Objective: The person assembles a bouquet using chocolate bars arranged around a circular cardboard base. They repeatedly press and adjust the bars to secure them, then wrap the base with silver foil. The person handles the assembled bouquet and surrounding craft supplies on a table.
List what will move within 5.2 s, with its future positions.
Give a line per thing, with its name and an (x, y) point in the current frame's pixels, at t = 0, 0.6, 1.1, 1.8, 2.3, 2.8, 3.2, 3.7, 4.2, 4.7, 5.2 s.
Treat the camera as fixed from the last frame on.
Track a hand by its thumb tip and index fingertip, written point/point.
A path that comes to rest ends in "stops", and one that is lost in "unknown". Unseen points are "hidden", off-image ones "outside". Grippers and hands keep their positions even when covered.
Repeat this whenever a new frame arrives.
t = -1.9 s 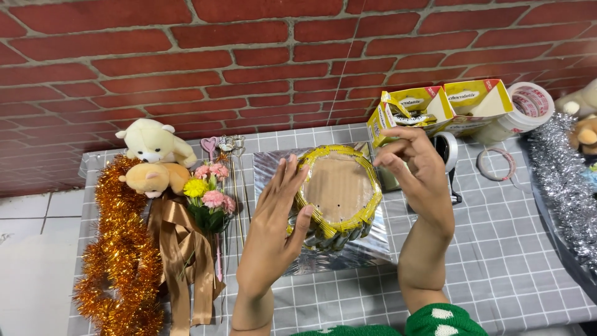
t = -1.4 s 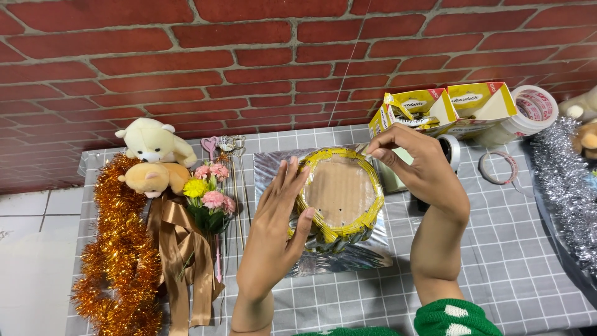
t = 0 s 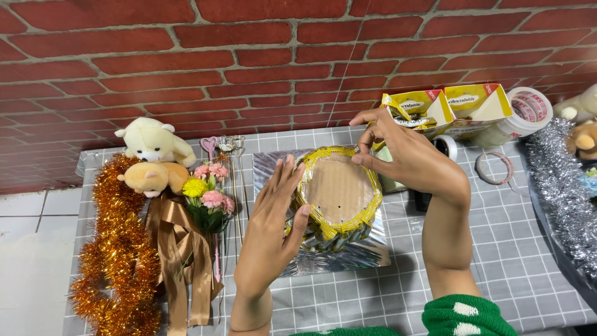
round yellow chocolate bar bouquet with cardboard top: (338, 194) (338, 193) (337, 196) (333, 200) (338, 199) (342, 192) (349, 184) (351, 179) (350, 176) (351, 176) (344, 180)
piece of clear tape: hidden hidden hidden hidden hidden hidden hidden hidden (453, 192) (461, 193) (360, 195)
left hand: (307, 208)/(300, 168) (303, 206)/(297, 164) (303, 207)/(297, 166) (299, 189)/(288, 145) (295, 195)/(301, 154) (316, 199)/(316, 164) (333, 225)/(346, 210) (332, 218)/(344, 202) (331, 212)/(341, 196) (331, 209)/(340, 192) (346, 206)/(341, 173)
right hand: (354, 159)/(354, 127) (373, 138)/(371, 133) (382, 168)/(361, 150) (382, 168)/(358, 147) (457, 172)/(438, 151) (463, 186)/(461, 187) (454, 184)/(451, 191) (459, 179)/(458, 190) (455, 195)/(451, 204) (464, 196)/(457, 203) (379, 221)/(361, 200)

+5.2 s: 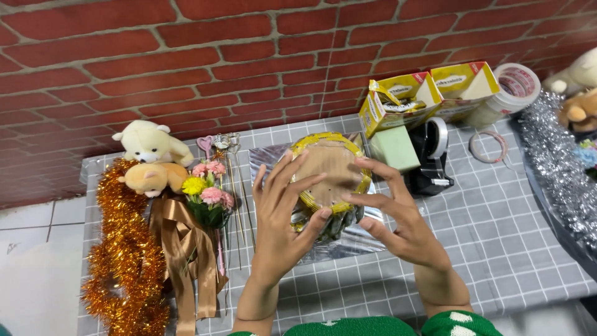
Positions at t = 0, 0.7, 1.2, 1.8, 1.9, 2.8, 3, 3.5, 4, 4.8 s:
round yellow chocolate bar bouquet with cardboard top: (326, 182) (317, 190) (318, 191) (317, 192) (317, 192) (317, 193) (317, 193) (317, 192) (314, 190) (313, 189)
piece of clear tape: (343, 196) (357, 163) hidden hidden hidden hidden hidden hidden hidden hidden
left hand: (329, 207)/(324, 175) (268, 208)/(276, 214) (282, 159)/(281, 167) (284, 161)/(283, 166) (284, 160)/(282, 167) (283, 161)/(280, 166) (285, 162)/(280, 168) (290, 168)/(269, 173) (283, 163)/(264, 161) (286, 178)/(288, 166)
right hand: (362, 220)/(344, 201) (375, 175)/(365, 164) (374, 177)/(363, 167) (374, 178)/(364, 167) (374, 177)/(364, 168) (376, 176)/(366, 167) (377, 176)/(366, 166) (377, 174)/(366, 164) (381, 171)/(371, 159) (386, 168)/(374, 158)

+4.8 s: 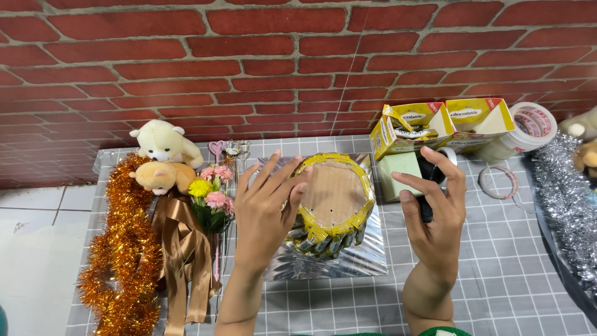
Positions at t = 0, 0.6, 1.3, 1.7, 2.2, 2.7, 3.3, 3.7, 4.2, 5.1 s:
round yellow chocolate bar bouquet with cardboard top: (332, 201) (336, 195) (344, 188) (343, 187) (341, 187) (334, 196) (329, 200) stops
piece of clear tape: hidden hidden hidden (454, 207) (459, 210) (352, 161) (313, 161) (312, 161) (312, 161) hidden
left hand: (308, 187)/(310, 175) (305, 186)/(306, 159) (314, 190)/(322, 169) (314, 188)/(322, 169) (316, 188)/(321, 167) (315, 193)/(305, 153) (308, 200)/(300, 158) (308, 200)/(301, 159) (308, 201)/(316, 168) (305, 201)/(318, 174)
right hand: (408, 188)/(397, 176) (460, 194)/(458, 183) (459, 198)/(456, 201) (455, 211)/(451, 215) (459, 213)/(461, 214) (367, 162)/(352, 163) (330, 152)/(315, 161) (329, 154)/(314, 163) (330, 151)/(313, 161) (328, 158)/(308, 159)

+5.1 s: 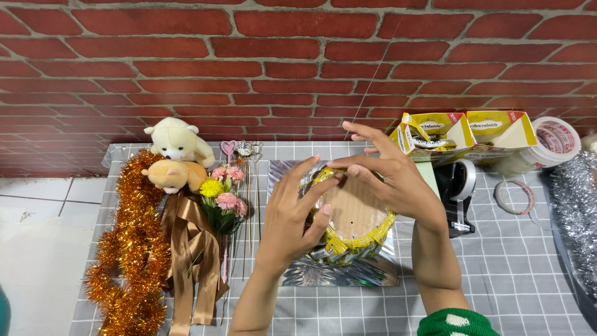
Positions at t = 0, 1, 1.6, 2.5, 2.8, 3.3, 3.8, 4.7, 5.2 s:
round yellow chocolate bar bouquet with cardboard top: (350, 211) (345, 211) (348, 210) (348, 211) (347, 209) (343, 205) (346, 202) (355, 198) (356, 196)
left hand: (326, 208)/(339, 181) (327, 210)/(325, 157) (328, 208)/(332, 162) (329, 222)/(333, 174) (317, 238)/(331, 202) (314, 239)/(324, 217) (306, 246)/(326, 218) (321, 239)/(334, 219) (323, 233)/(333, 216)
right hand: (351, 166)/(330, 166) (400, 169)/(345, 158) (405, 178)/(348, 164) (409, 214)/(369, 177) (402, 229)/(376, 190) (408, 236)/(373, 205) (472, 247)/(435, 212) (461, 212)/(459, 212) (463, 219)/(459, 222)

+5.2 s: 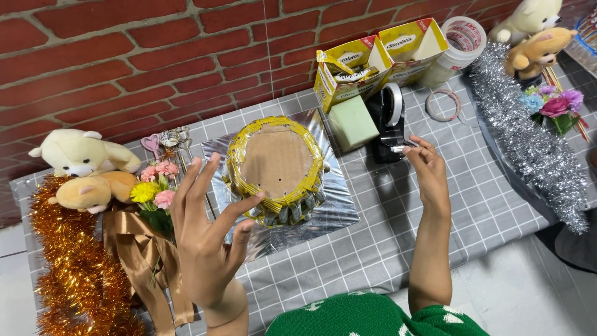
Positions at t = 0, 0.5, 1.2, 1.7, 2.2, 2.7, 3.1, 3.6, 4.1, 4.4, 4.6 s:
round yellow chocolate bar bouquet with cardboard top: (276, 167) (277, 168) (278, 170) (267, 178) (269, 176) (273, 174) (270, 177) (270, 178) (273, 177) stops
piece of clear tape: hidden (403, 152) (401, 156) (282, 222) (286, 230) (294, 222) (278, 209) (276, 210) (278, 208) hidden hidden
left hand: (247, 220)/(261, 196) (250, 217)/(261, 195) (247, 217)/(256, 198) (281, 231)/(276, 212) (286, 228)/(277, 229) (289, 229)/(282, 223) (275, 226)/(258, 210) (275, 221)/(264, 209) (288, 220)/(268, 204) (287, 216)/(262, 203) (283, 212)/(258, 200)
right hand: (405, 149)/(402, 153) (405, 153)/(403, 160) (417, 158)/(403, 157) (321, 236)/(291, 226) (323, 184)/(315, 156) (301, 215)/(302, 212) (291, 203)/(293, 205) (284, 205)/(288, 204) (285, 205)/(287, 203) stops

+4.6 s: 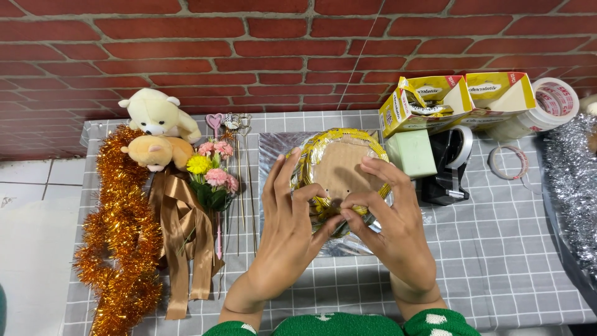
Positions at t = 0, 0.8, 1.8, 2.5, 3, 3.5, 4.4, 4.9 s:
round yellow chocolate bar bouquet with cardboard top: (343, 177) (341, 179) (348, 177) (350, 177) (333, 176) (326, 178) (344, 165) (348, 165)
left hand: (340, 214)/(322, 195) (326, 222)/(308, 179) (317, 207)/(313, 177) (335, 195)/(319, 146) (266, 224)/(297, 170) (272, 196)/(288, 173) (302, 200)/(310, 182) (305, 193)/(312, 183)
right hand: (345, 208)/(346, 202) (372, 203)/(365, 173) (403, 190)/(404, 155) (424, 186)/(385, 138) (379, 248)/(348, 187) (337, 222)/(327, 180) (462, 185)/(453, 186) (457, 177)/(452, 183)

